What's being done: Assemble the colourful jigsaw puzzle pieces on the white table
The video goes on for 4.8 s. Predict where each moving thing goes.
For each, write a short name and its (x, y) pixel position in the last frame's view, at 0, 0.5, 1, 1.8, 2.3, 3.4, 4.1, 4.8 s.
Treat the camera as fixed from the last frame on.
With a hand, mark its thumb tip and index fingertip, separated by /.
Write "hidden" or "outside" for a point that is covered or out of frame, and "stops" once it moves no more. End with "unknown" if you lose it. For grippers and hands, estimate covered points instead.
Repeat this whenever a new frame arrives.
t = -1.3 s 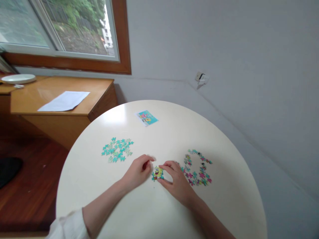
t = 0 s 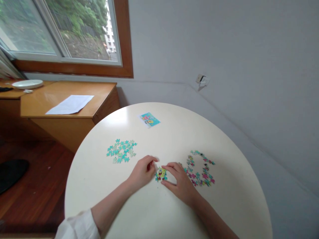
assembled yellow and teal puzzle section: (161, 175) (161, 175) (161, 175) (164, 175) (167, 165) (168, 156) stops
left hand: (153, 167)/(159, 163) (153, 167)/(159, 165) (153, 169)/(160, 166) (161, 180)/(167, 172) (173, 189)/(172, 168) (171, 168)/(171, 157) (165, 162)/(169, 156) (164, 166)/(170, 159)
right hand: (164, 180)/(161, 168) (164, 180)/(162, 167) (165, 179)/(162, 167) (190, 163)/(184, 155) (183, 162)/(181, 151) (181, 157)/(181, 148) (181, 157)/(181, 155) (181, 155)/(179, 153)

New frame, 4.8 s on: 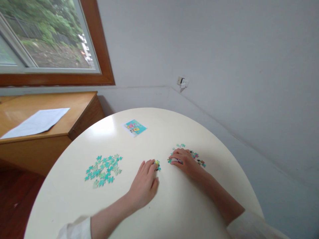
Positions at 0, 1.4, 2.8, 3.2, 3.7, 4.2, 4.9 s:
teal puzzle piece: (169, 161) (169, 161) (168, 157) (167, 158) (165, 163) (165, 168) (164, 170)
left hand: (154, 178)/(160, 169) (154, 179)/(160, 169) (154, 178)/(160, 168) (156, 178)/(163, 169) (154, 180)/(165, 174) stops
right hand: (171, 161)/(169, 159) (172, 157)/(172, 159) (170, 158)/(168, 160) (169, 159)/(168, 160) (166, 162)/(164, 161) (165, 165)/(164, 166) (164, 167)/(165, 168)

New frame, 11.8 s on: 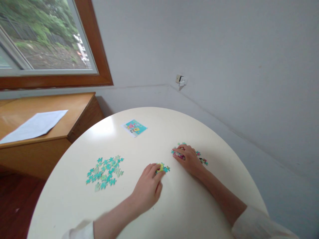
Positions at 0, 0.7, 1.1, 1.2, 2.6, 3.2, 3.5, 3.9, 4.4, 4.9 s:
yellow-green puzzle piece: hidden hidden hidden hidden hidden hidden (182, 151) (182, 151) (181, 149) (173, 154)
left hand: (157, 181)/(167, 174) (157, 181)/(167, 174) (157, 182)/(167, 174) (157, 181)/(167, 174) (157, 181)/(167, 173) (154, 177)/(163, 172) (151, 174)/(159, 170) (150, 173)/(157, 170) stops
right hand: (175, 155)/(172, 150) (178, 152)/(176, 148) (179, 152)/(175, 149) (179, 152)/(175, 149) (181, 150)/(181, 149) (181, 150)/(181, 149) (181, 150)/(181, 149) (181, 150)/(179, 149) (180, 149)/(179, 150) (175, 153)/(174, 154)

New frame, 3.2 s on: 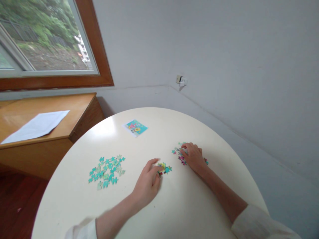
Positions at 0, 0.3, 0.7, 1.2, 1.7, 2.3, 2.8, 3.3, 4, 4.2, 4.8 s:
yellow-green puzzle piece: hidden (183, 150) (183, 150) (182, 149) (174, 153) (162, 167) stops
left hand: (155, 176)/(164, 170) (152, 173)/(160, 169) (151, 171)/(158, 169) (152, 170)/(158, 169) (152, 170)/(158, 169) (160, 171)/(160, 169) (159, 170)/(159, 168) (160, 169)/(159, 168) (160, 169)/(159, 171) (159, 169)/(159, 172) (157, 168)/(159, 172)
right hand: (182, 150)/(182, 149) (182, 149)/(181, 148) (181, 150)/(180, 149) (181, 149)/(180, 150) (176, 152)/(175, 153) (161, 167)/(166, 168) (162, 167)/(163, 166) stops

